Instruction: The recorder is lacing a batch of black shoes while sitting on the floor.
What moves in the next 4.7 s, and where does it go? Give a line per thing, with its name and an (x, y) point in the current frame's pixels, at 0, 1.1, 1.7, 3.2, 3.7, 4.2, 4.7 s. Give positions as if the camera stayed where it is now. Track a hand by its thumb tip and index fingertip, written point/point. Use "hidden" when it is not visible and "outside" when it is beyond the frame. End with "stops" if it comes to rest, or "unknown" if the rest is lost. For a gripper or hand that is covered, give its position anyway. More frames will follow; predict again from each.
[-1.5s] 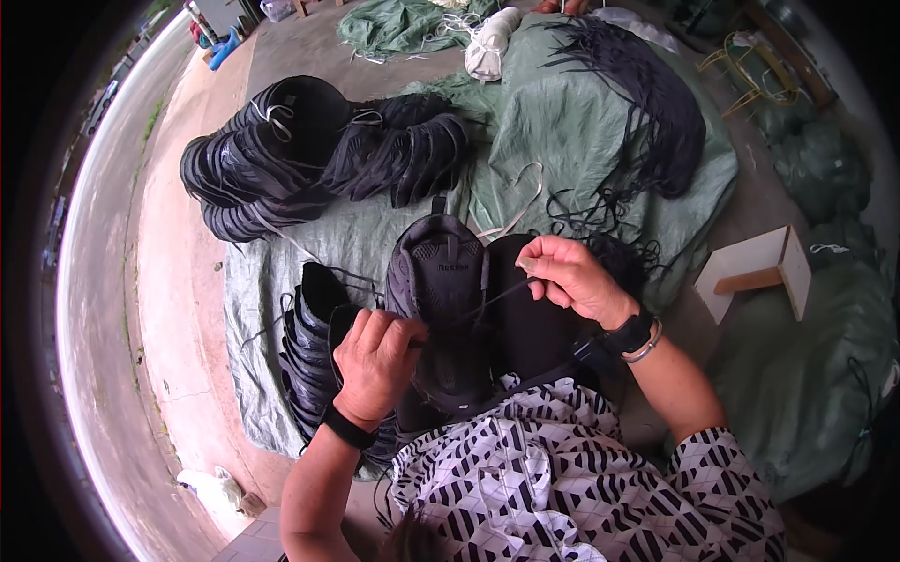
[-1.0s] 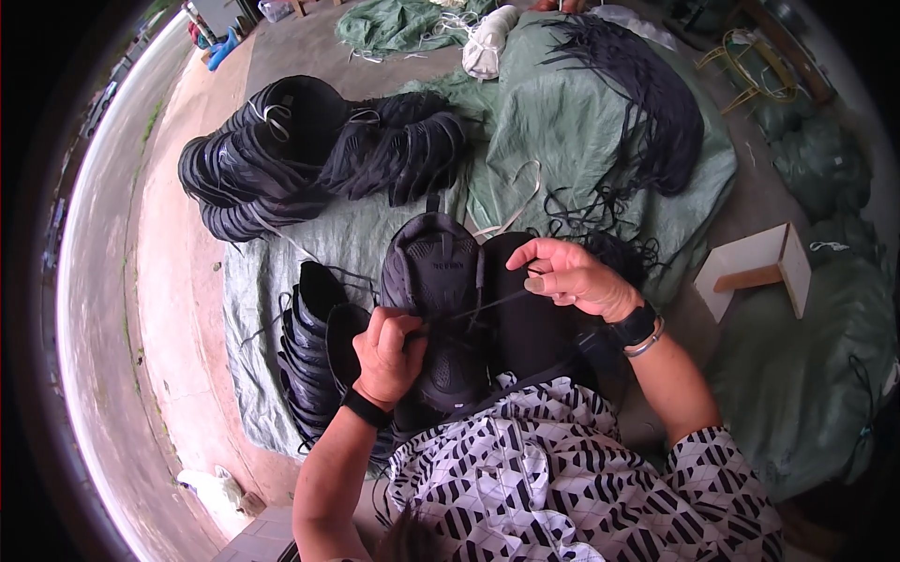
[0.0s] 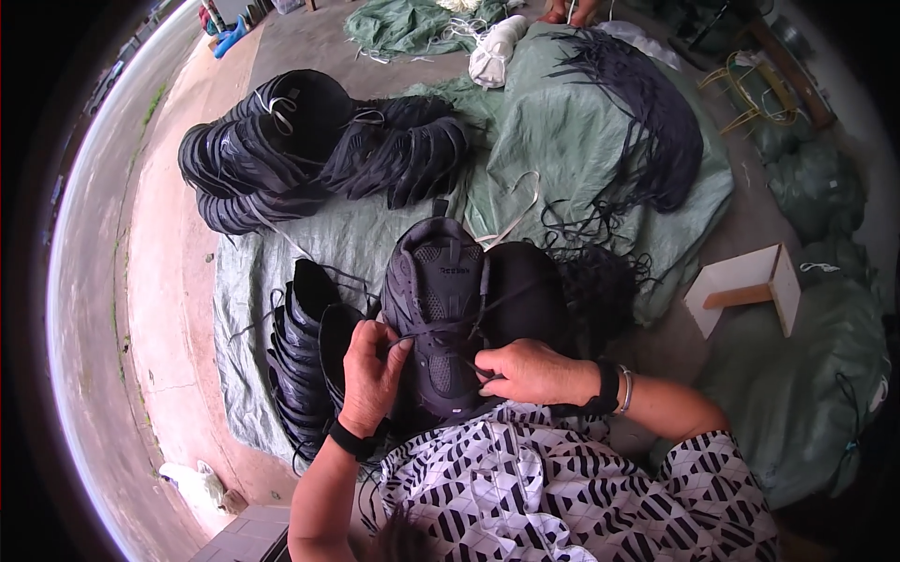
black shoelace: (440, 339) (438, 331) (427, 325) (449, 326) (453, 327) (456, 324) (449, 330)
left hand: (406, 345)/(389, 340) (339, 288)/(328, 282) (238, 302)/(240, 294) (373, 320)/(380, 308) (409, 328)/(410, 346) (413, 318)/(405, 321) (406, 324)/(403, 341)
right hand: (490, 395)/(493, 377) (502, 311)/(512, 312) (480, 338)/(500, 336) (568, 304)/(546, 311) (747, 303)/(745, 302) (672, 265)/(667, 254) (494, 327)/(498, 322)

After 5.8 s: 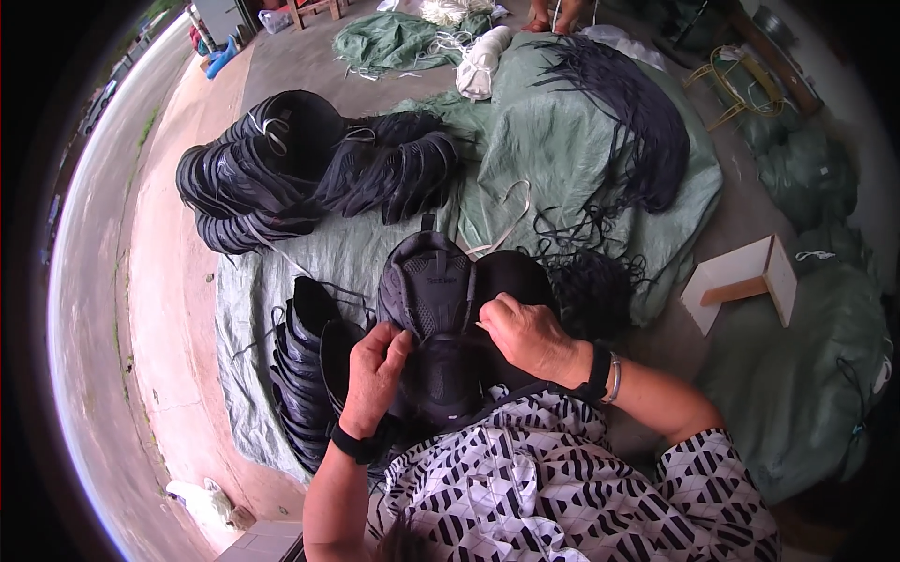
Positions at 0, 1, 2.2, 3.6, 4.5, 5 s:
black shoe upper: (433, 323) (433, 324) (433, 320) (424, 300) (437, 332) (440, 323)
black shoelace: (442, 340) (442, 343) (440, 339) (406, 340) (445, 335) (442, 328)
left hand: (405, 336)/(405, 352) (406, 337)/(404, 353) (406, 336)/(397, 343) (465, 327)/(452, 318) (417, 339)/(416, 326) (411, 264)/(417, 293)
right hand: (486, 326)/(491, 318) (477, 330)/(486, 330) (469, 326)/(479, 325) (504, 311)/(484, 307) (474, 322)/(479, 317) (465, 273)/(467, 287)

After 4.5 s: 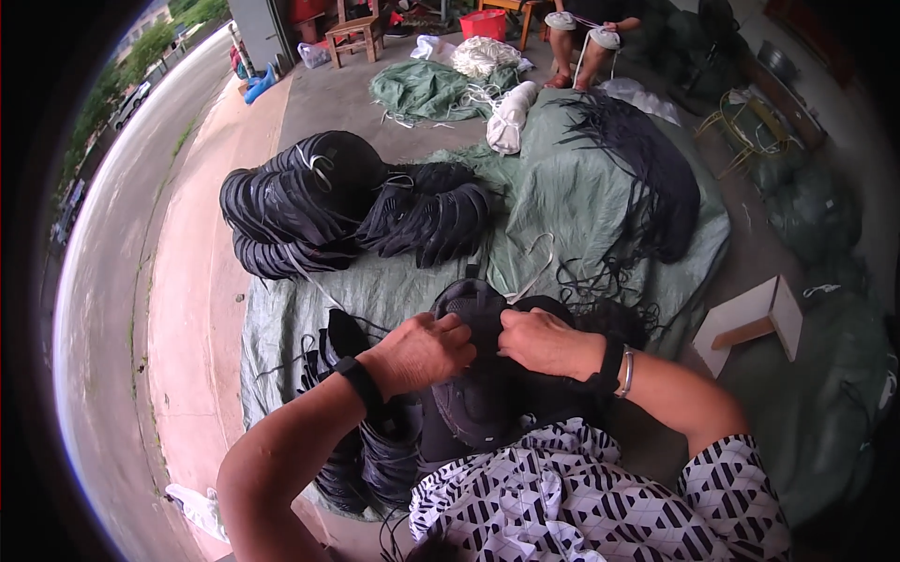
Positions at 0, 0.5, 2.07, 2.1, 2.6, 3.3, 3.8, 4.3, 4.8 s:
black shoe upper: (474, 362) (481, 352) (476, 353) (476, 354) (474, 355) (466, 357) (469, 356) (458, 358) (451, 360)
black shoelace: (481, 365) (483, 357) (488, 364) (488, 365) (485, 350) (464, 367) (453, 364) (453, 363) (454, 372)
left hand: (457, 368)/(457, 356) (460, 299)/(462, 325) (456, 377)/(447, 367) (465, 380)/(453, 368) (468, 375)/(457, 373) (434, 370)/(421, 373) (362, 338)/(370, 332) (190, 347)/(187, 330) (267, 378)/(275, 377)
right hand: (507, 356)/(511, 352) (505, 310)/(505, 323) (605, 285)/(600, 280) (589, 292)/(584, 285) (530, 322)/(530, 319) (584, 313)/(577, 315) (500, 378)/(510, 377) (531, 326)/(526, 316) (581, 356)/(577, 356)

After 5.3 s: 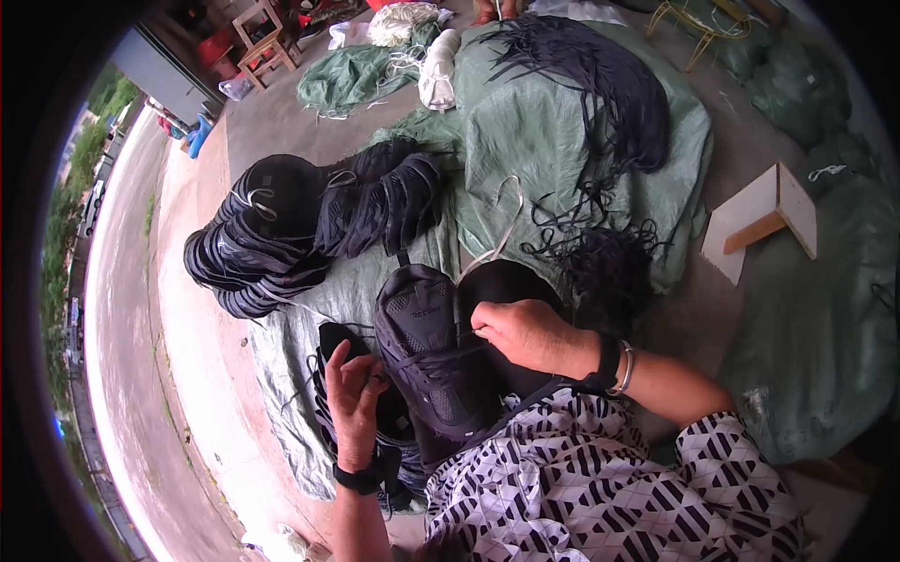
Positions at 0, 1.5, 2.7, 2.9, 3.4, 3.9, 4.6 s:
black shoe upper: (432, 348) (436, 352) (439, 326) (436, 332) (432, 357) (438, 349) (441, 346)
black shoelace: (435, 358) (442, 359) (443, 331) (442, 334) (445, 353) stops
left hand: (365, 369)/(356, 346) (409, 366)/(409, 378) (422, 350)/(417, 345) (427, 341)/(425, 338) (421, 319)/(419, 309) (402, 336)/(406, 331) (397, 342)/(402, 339)
right hand: (485, 331)/(483, 324) (477, 332)/(481, 328) (472, 330)/(476, 320) (469, 334)/(475, 326) (440, 268)/(443, 275) (472, 296)/(466, 304) (471, 292)/(464, 304)

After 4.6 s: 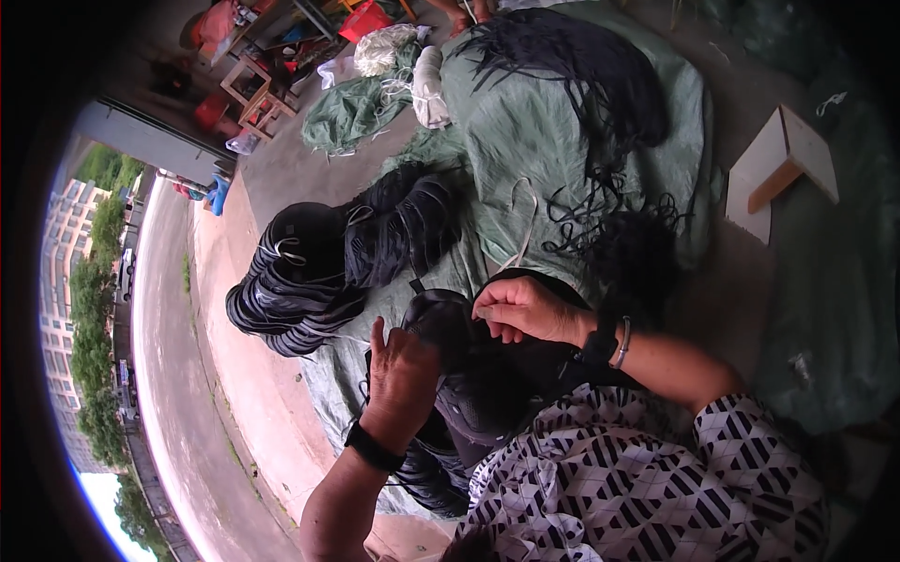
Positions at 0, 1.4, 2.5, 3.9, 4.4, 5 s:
left hand: (424, 364)/(427, 361) (448, 366)/(452, 353) (541, 414)/(546, 392) (435, 368)/(434, 365) (441, 367)/(434, 364) (416, 387)/(419, 392)
right hand: (482, 309)/(478, 320) (492, 294)/(484, 296) (465, 327)/(469, 324) (466, 346)/(469, 344) (459, 343)/(462, 345) (478, 300)/(495, 306)

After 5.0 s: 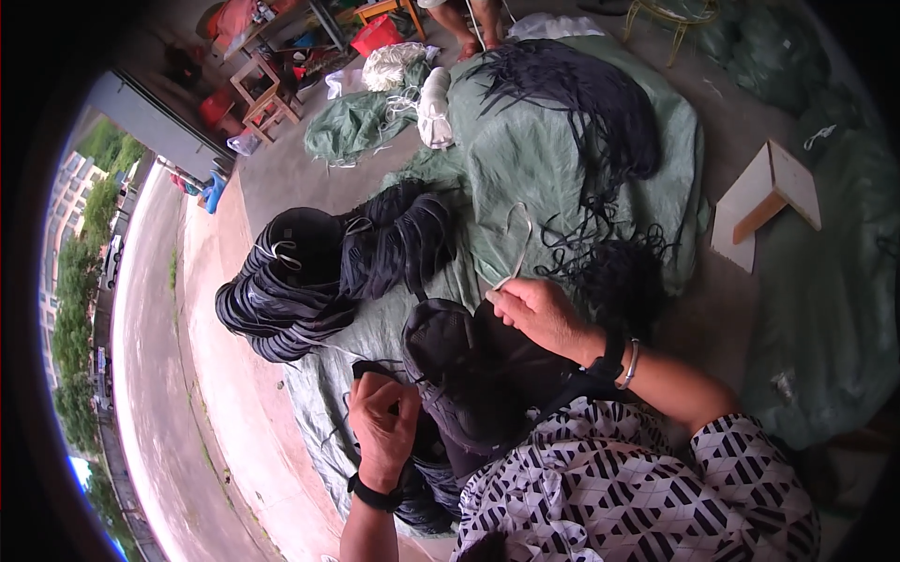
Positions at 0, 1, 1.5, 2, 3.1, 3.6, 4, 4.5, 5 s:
left hand: (417, 392)/(419, 397) (342, 360)/(349, 343) (355, 412)/(354, 393) (444, 391)/(424, 378) (419, 392)/(413, 394) (315, 382)/(320, 380) (292, 403)/(297, 393) (352, 410)/(358, 403) (409, 386)/(415, 380)
right hand: (484, 309)/(498, 318) (515, 257)/(535, 289) (650, 234)/(645, 244) (506, 332)/(511, 325) (519, 335)/(514, 330) (520, 386)/(511, 374) (492, 325)/(484, 313) (603, 310)/(602, 314) (489, 331)/(487, 325)

